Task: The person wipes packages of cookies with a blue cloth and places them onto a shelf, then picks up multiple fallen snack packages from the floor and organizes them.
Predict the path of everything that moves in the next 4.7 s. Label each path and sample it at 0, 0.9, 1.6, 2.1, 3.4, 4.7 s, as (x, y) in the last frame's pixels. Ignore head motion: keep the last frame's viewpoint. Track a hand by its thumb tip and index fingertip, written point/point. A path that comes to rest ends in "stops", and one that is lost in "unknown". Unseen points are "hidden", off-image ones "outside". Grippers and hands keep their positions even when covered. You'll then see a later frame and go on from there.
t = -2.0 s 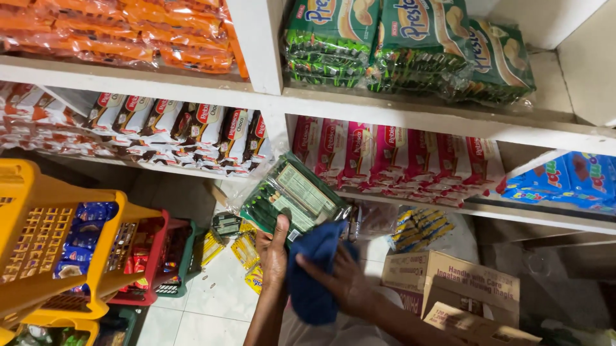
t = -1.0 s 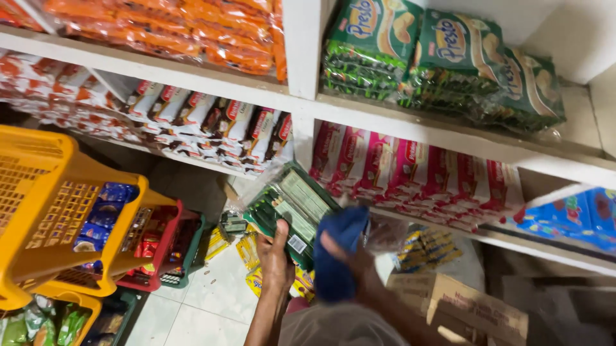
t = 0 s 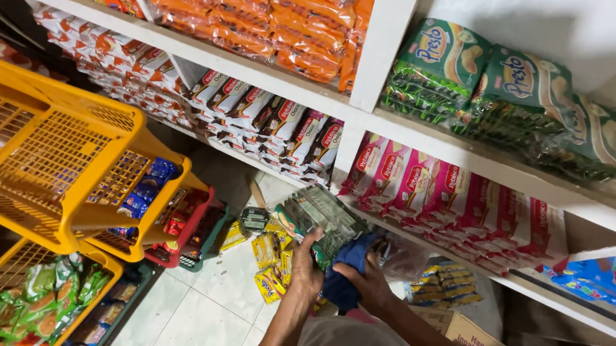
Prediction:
blue cloth: (348, 269) (363, 263) (348, 267) (350, 260) (362, 250) (397, 264)
green Presto cookie pack: (318, 221) (316, 241) (310, 235) (318, 237) (318, 239) (350, 283)
left hand: (319, 234)/(318, 228) (313, 247)/(320, 244) (312, 242)/(322, 240) (314, 239)/(319, 238) (297, 239)/(308, 234) (325, 244)/(331, 232)
right hand: (342, 282)/(335, 269) (357, 276)/(352, 255) (342, 271)/(336, 259) (346, 268)/(341, 250) (367, 241)/(368, 216) (374, 253)/(380, 241)

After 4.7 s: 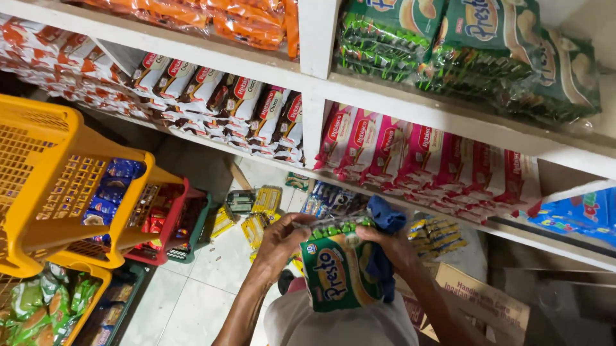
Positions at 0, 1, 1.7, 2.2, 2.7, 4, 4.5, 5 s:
blue cloth: (384, 240) (400, 238) (333, 271) (377, 241) (380, 241) (362, 249) (380, 272) (374, 256)
green Presto cookie pack: (339, 266) (334, 275) (323, 281) (336, 282) (345, 290) (345, 301) (337, 293) (326, 264)
left hand: (309, 232)/(313, 219) (307, 225)/(316, 231) (308, 244)/(323, 244) (309, 239)/(322, 242) (344, 243)/(342, 238) (341, 234)/(346, 236) (338, 239)/(342, 234) (312, 254)/(305, 236)
right hand: (360, 233)/(365, 219) (383, 224)/(385, 210) (330, 282)/(314, 256) (362, 260)/(352, 226) (354, 254)/(353, 228) (351, 273)/(344, 242) (362, 290)/(365, 290) (378, 249)/(363, 247)

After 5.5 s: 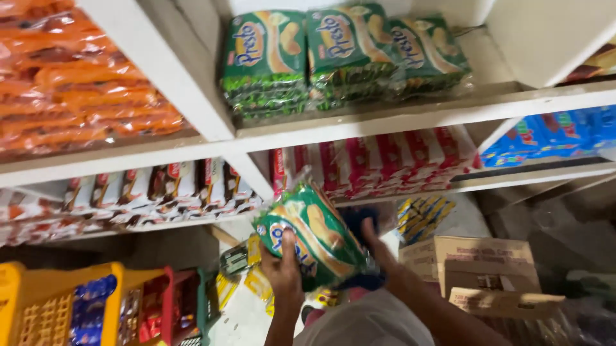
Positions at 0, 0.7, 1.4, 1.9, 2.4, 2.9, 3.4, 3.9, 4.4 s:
blue cloth: (362, 242) (362, 248) (363, 248) (356, 224) (333, 284) (360, 227) (328, 268) (323, 268) (323, 224)
green Presto cookie pack: (310, 234) (314, 235) (294, 224) (293, 222) (302, 225) (296, 233) (290, 232) (277, 230) (299, 253)
left hand: (287, 240)/(282, 235) (292, 235)/(286, 226) (279, 242)/(281, 234) (286, 241)/(276, 232) (307, 250)/(285, 244) (284, 255)/(282, 243) (269, 256)/(280, 248) (261, 253)/(273, 246) (276, 255)/(284, 245)
right hand: (367, 220)/(333, 230) (366, 247)/(353, 239) (332, 275)/(327, 249) (336, 235)/(348, 202) (343, 247)/(317, 252) (345, 239)/(352, 207) (320, 308)/(308, 263) (313, 289)/(292, 270) (307, 242)/(293, 198)

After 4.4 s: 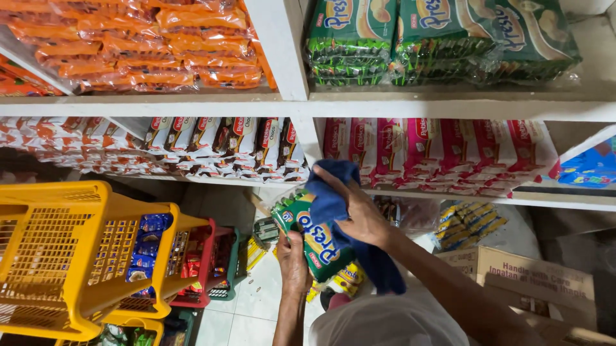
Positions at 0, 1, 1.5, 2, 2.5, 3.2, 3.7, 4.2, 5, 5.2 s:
blue cloth: (345, 207) (382, 239) (340, 222) (351, 187) (351, 239) (373, 193) (368, 212) (355, 239) (360, 220) (363, 234)
green Presto cookie pack: (316, 234) (340, 218) (336, 212) (330, 218) (317, 210) (336, 233) (303, 203) (308, 211) (316, 205) (320, 203)
left hand: (293, 233)/(301, 223) (336, 249)/(326, 228) (331, 248)/(316, 226) (336, 251)/(318, 230) (316, 244)/(306, 229) (320, 244)/(318, 233) (287, 211)/(293, 210) (291, 216)/(298, 214) (319, 215)/(310, 212) (319, 214)/(315, 215)
right hand: (325, 224)/(316, 177) (371, 204)/(364, 205) (323, 250)/(315, 222) (351, 185)/(342, 165) (344, 244)/(335, 209) (360, 206)/(358, 209) (360, 224)/(356, 188) (346, 249)/(345, 220) (354, 222)/(352, 212) (350, 241)/(341, 222)

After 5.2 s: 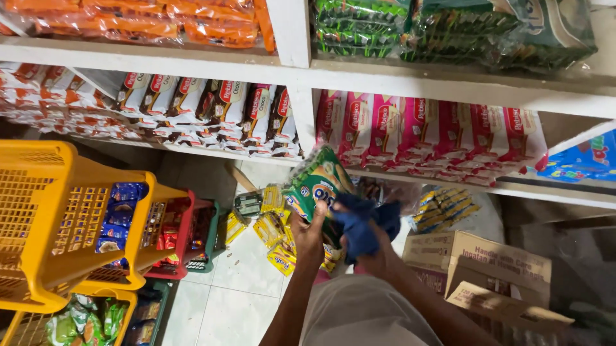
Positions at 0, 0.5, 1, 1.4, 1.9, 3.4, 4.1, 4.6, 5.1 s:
blue cloth: (364, 223) (362, 198) (370, 183) (413, 196) (515, 145) (507, 90) (577, 158) (355, 264) (341, 273)
green Presto cookie pack: (321, 190) (330, 204) (330, 212) (346, 191) (444, 106) outside hidden hidden hidden
left hand: (319, 201)/(314, 202) (338, 219)/(327, 212) (338, 224)/(324, 211) (323, 206)/(325, 195) (436, 120)/(422, 89) (474, 24)/outside (313, 299)/(312, 296) (313, 322)/(312, 318) (329, 294)/(329, 293)
right hand: (351, 230)/(342, 210) (345, 207)/(349, 188) (361, 192)/(362, 164) (406, 206)/(400, 185) (508, 134)/(507, 115) (515, 32)/(538, 23) (517, 94)/(540, 83) (355, 263)/(356, 248) (331, 277)/(337, 262)

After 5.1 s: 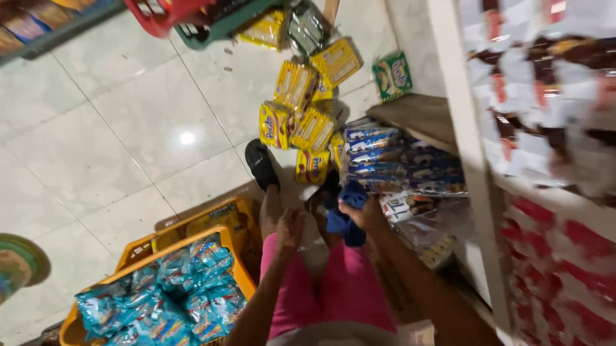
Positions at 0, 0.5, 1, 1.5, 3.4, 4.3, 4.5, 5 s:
blue cloth: (346, 213) (323, 169) (315, 165) (335, 141) (332, 80) (325, 91) (323, 82) (337, 161)
green Presto cookie pack: (308, 29) hidden hidden hidden (318, 44) (304, 48) (305, 48) (331, 135)
left hand: (305, 213)/(305, 212) (311, 180)/(311, 175) (313, 171)/(311, 167) (315, 169)/(314, 167) (322, 182)/(322, 177) (323, 179)/(324, 176) (320, 178)/(321, 174) (302, 164)/(310, 159)
right hand: (335, 209)/(348, 197) (321, 164)/(327, 160) (317, 163)/(320, 153) (336, 140)/(336, 132) (332, 39)/(341, 39) (330, 64)/(338, 52) (328, 64)/(339, 44) (340, 166)/(348, 146)

